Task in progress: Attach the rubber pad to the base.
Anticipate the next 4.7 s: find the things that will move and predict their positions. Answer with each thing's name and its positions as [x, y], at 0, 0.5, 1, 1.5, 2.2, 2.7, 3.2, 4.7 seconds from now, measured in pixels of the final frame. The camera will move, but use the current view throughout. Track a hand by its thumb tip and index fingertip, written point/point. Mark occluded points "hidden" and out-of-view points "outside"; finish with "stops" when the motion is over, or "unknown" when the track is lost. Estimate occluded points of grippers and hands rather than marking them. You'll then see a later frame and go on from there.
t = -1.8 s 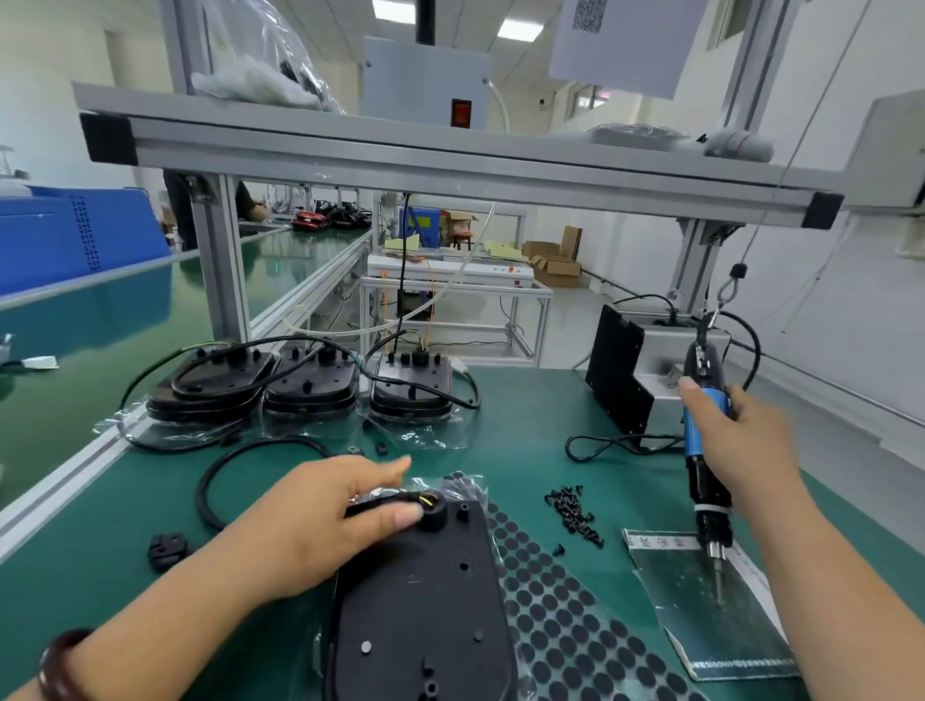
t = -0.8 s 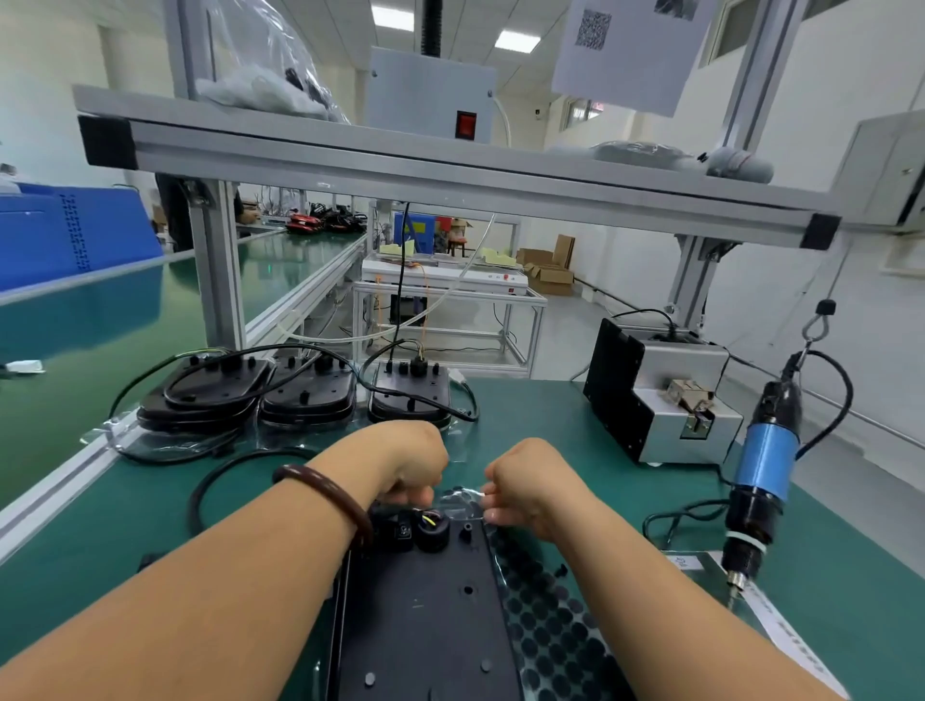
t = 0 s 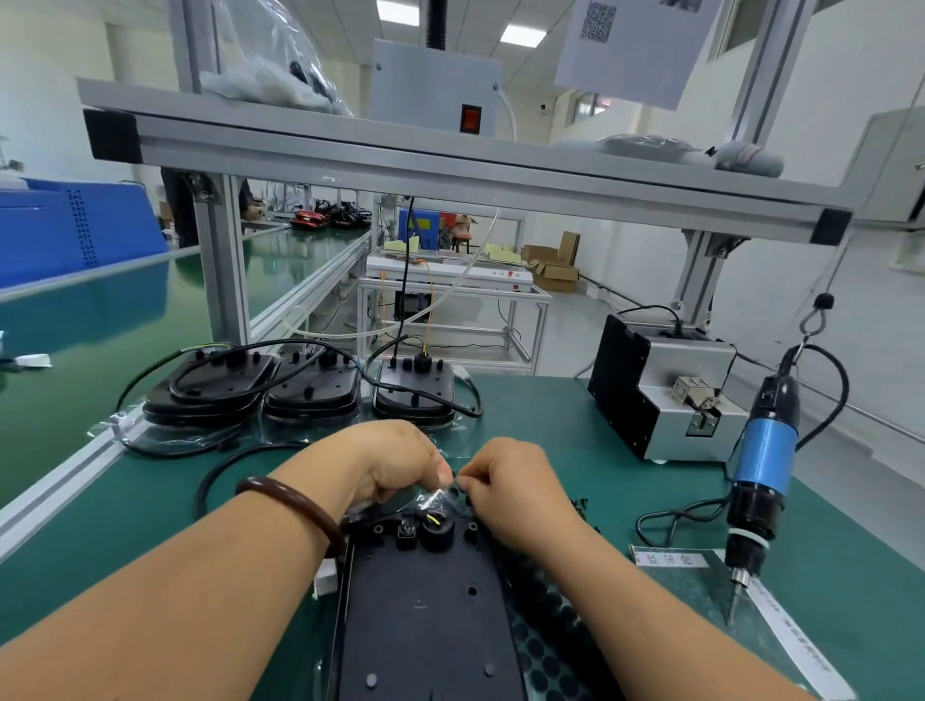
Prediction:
small round rubber pad: hidden hidden [480, 450] [476, 440] [469, 429] [478, 435] [475, 586] [476, 596]
left hand: [442, 486]/[446, 484] [452, 480]/[451, 482] [440, 454]/[446, 443] [450, 445]/[460, 405] [441, 431]/[462, 410] [409, 429]/[426, 393] [428, 525]/[421, 498] [510, 665]/[452, 683]
right hand: [459, 469]/[452, 483] [459, 468]/[460, 486] [484, 447]/[482, 467] [483, 437]/[475, 461] [471, 427]/[467, 438] [473, 434]/[486, 444] [473, 574]/[479, 581] [472, 582]/[478, 588]

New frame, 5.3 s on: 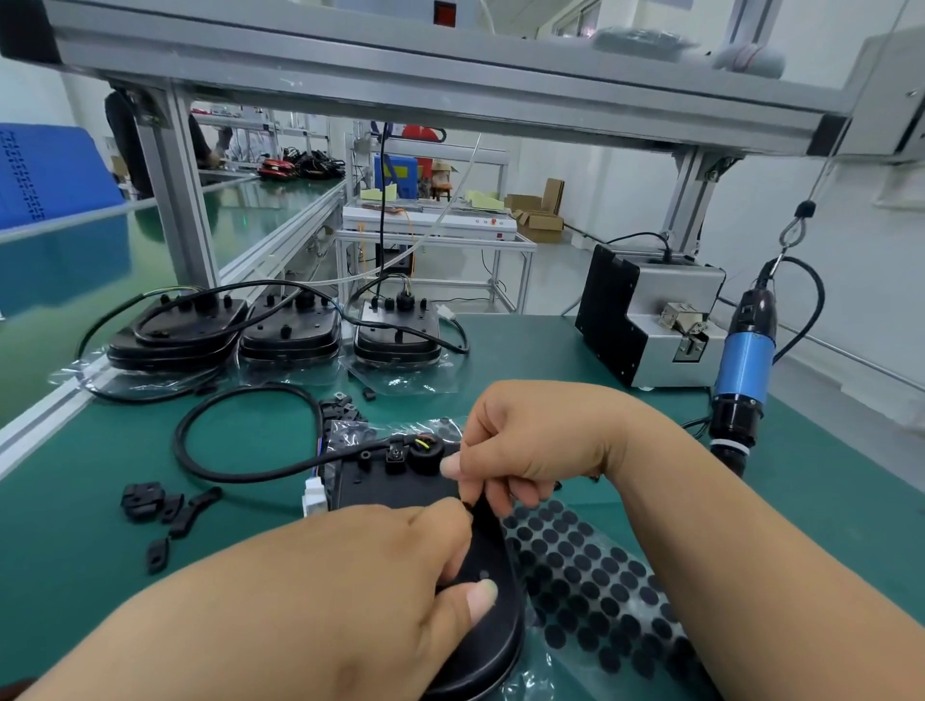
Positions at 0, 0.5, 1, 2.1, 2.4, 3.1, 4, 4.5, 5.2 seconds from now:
black oval base with cable: [441, 556] [441, 556] [441, 556] [441, 556] [398, 564] [394, 594] [423, 568] [423, 558] [69, 416]
left hand: [509, 573]/[449, 561] [508, 567]/[472, 573] [498, 572]/[499, 473] [220, 400]/[208, 400] [228, 328]/[234, 334] [530, 605]/[565, 645] [349, 392]/[346, 412] [334, 473]/[341, 524] [2, 391]/outside
right hand: [440, 466]/[468, 502] [463, 388]/[477, 428] [500, 409]/[453, 419] [478, 526]/[449, 487] [486, 522]/[448, 488] [474, 520]/[459, 496] [466, 460]/[473, 453] [485, 488]/[466, 480] [193, 338]/[203, 384]

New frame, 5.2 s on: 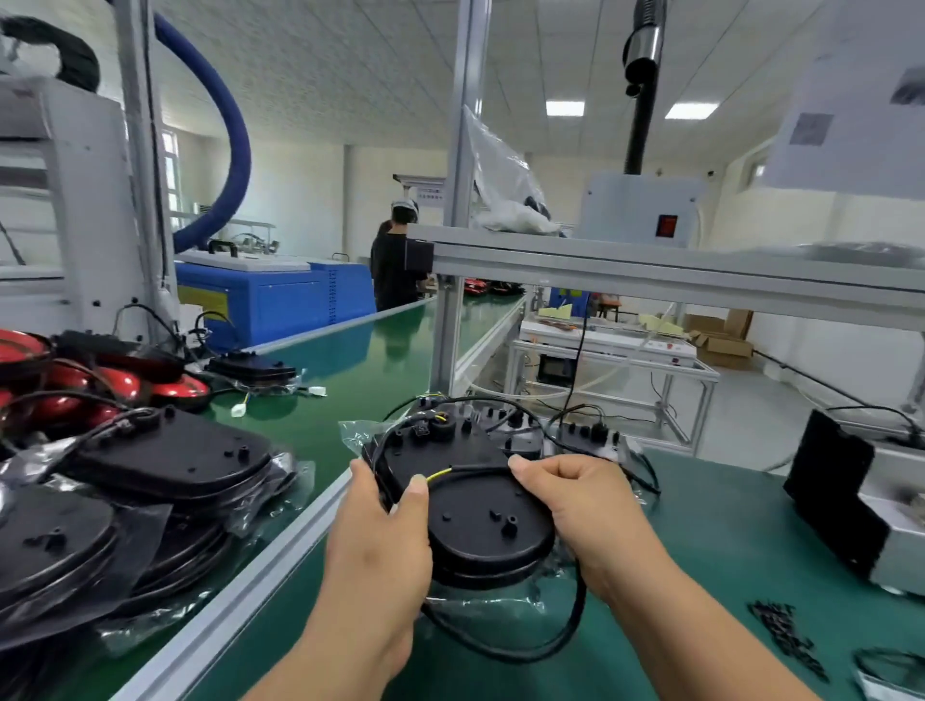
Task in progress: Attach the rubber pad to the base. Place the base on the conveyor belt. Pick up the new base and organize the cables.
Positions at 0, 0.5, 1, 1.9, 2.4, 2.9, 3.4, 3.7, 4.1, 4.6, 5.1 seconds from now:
black oval base with cable: [465, 499] [204, 423] [131, 429] [71, 433] [60, 425] [194, 442] hidden hidden hidden hidden hidden
black oval base with cable: [590, 451] [590, 451] [590, 451] [590, 451] [590, 451] [590, 451] [590, 451] [592, 456] [620, 426] [671, 412] [657, 424]
clear sheet of black round pads: [635, 578] [635, 578] [635, 578] [635, 578] [635, 578] [635, 578] [635, 578] [635, 578] [635, 578] [708, 605] [734, 575]
left hand: [417, 471]/[380, 442] [136, 395]/[62, 381] [63, 421]/outside [132, 427]/[38, 379] [159, 410]/[83, 357] [450, 420]/[438, 385] [554, 445]/[557, 426] [559, 447]/[563, 446] [616, 474]/[593, 430] [705, 615]/[699, 620] [513, 538]/[495, 476]
right hand: [503, 457]/[505, 489] [250, 388]/[258, 411] [160, 393]/[175, 405] [91, 372]/[105, 384] [173, 357]/[198, 397] [512, 410]/[528, 435] [642, 457]/[650, 480] [614, 456]/[622, 463] [642, 428]/[641, 435] [702, 412]/[699, 422] [690, 428]/[686, 437]

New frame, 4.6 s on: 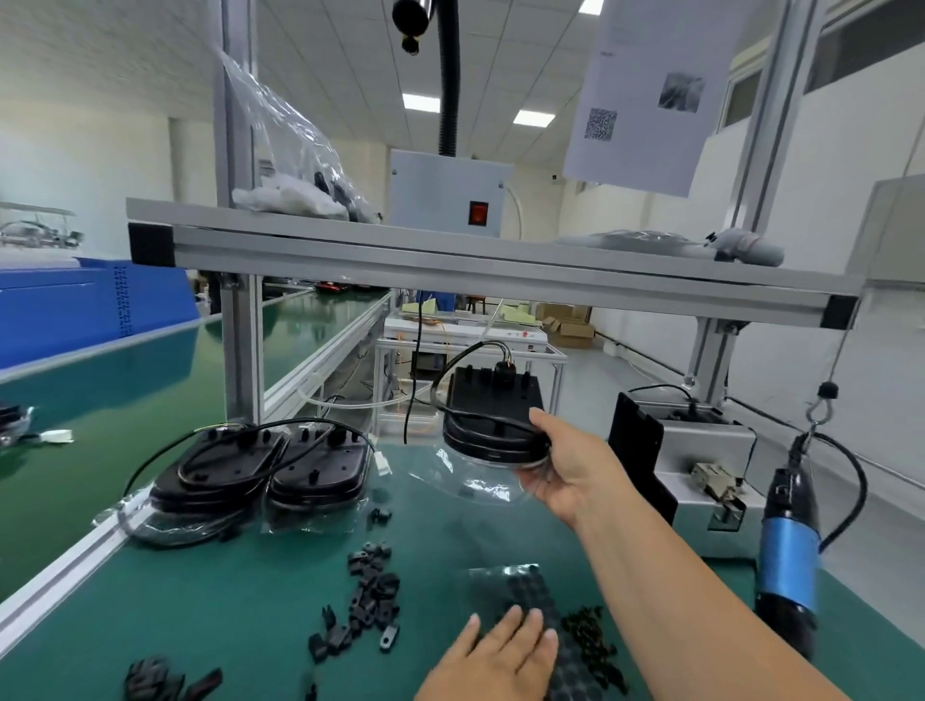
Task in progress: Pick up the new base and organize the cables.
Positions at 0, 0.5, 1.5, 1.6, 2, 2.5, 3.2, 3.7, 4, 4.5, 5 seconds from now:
black oval base with cable: [494, 415] [482, 430] [514, 434] [513, 438] [497, 443] [435, 574] outside outside [437, 699] [419, 693] [417, 659]
clear sheet of black round pads: [532, 629] [544, 653] stops
left hand: [523, 651]/[524, 649] [256, 645]/[249, 548] [495, 508]/[497, 486] [491, 502]/[494, 489] [426, 471]/[419, 443] [389, 586]/[412, 589] [323, 677]/outside [378, 488]/[365, 458] [386, 382]/[400, 384] [398, 355]/[402, 369] [486, 333]/[508, 293]
right hand: [519, 415]/[517, 426] [508, 434]/[505, 443] [543, 436]/[529, 445] [542, 437]/[528, 448] [524, 440]/[512, 453] [476, 584]/[442, 608] [508, 654]/outside [533, 499]/[535, 546] [560, 423]/[562, 464] [574, 379]/[550, 378] [481, 343]/[461, 327]

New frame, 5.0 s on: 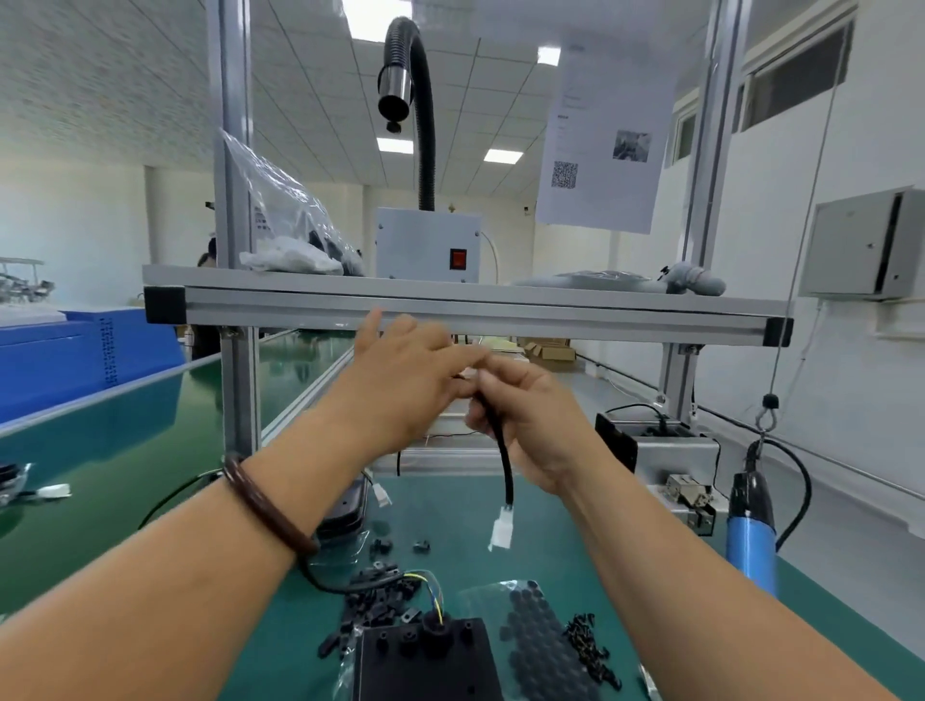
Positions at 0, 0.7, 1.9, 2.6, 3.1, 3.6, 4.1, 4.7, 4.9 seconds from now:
black oval base with cable: [428, 672] [426, 657] [428, 677] [436, 670] [454, 676] [456, 673] [453, 669] [448, 668] [429, 651]
left hand: [473, 370]/[489, 334] [438, 351]/[448, 340] [436, 460]/[446, 477] [482, 438]/[487, 475] [465, 602]/[463, 610] [456, 578]/[453, 596] [454, 576]/[449, 601] [462, 580]/[437, 614] [426, 513]/[428, 439]
right hand: [469, 378]/[451, 366] [518, 354]/[499, 389] [660, 446]/[662, 442] [478, 435]/[470, 462] [513, 430]/[521, 450] [471, 488]/[499, 495] [441, 528]/[448, 544] [439, 532]/[448, 567] [436, 546]/[474, 563]

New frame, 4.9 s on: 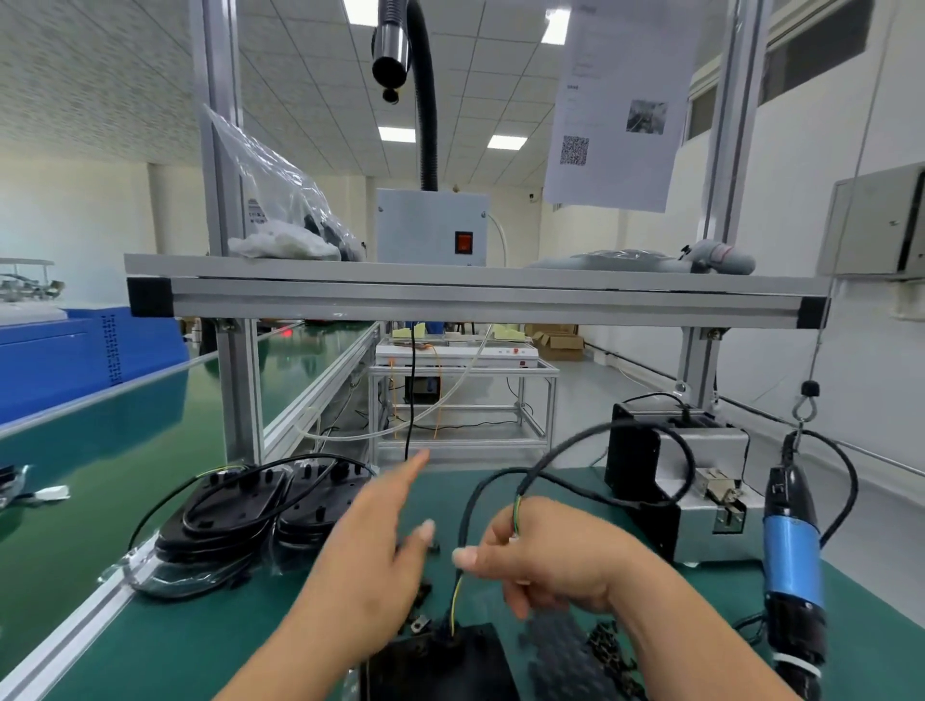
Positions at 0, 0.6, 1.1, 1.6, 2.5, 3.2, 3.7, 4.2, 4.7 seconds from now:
black oval base with cable: [441, 672] [468, 641] [443, 646] [446, 662] [441, 686] [439, 672] [438, 681] [436, 680] [421, 683]
left hand: [434, 517]/[435, 437] [467, 275]/[449, 297] [458, 265]/[424, 281] [488, 259]/[449, 276] [473, 327]/[495, 355] [487, 310]/[459, 331] [472, 304]/[427, 331] [314, 310]/[316, 312] [321, 302]/[324, 280]
right hand: [446, 555]/[488, 571] [534, 254]/[535, 293] [554, 249]/[554, 285] [612, 252]/[608, 286] [788, 221]/[785, 243] [520, 289]/[520, 309] [579, 284]/[591, 312] [490, 430]/[492, 433] [375, 519]/[374, 536]

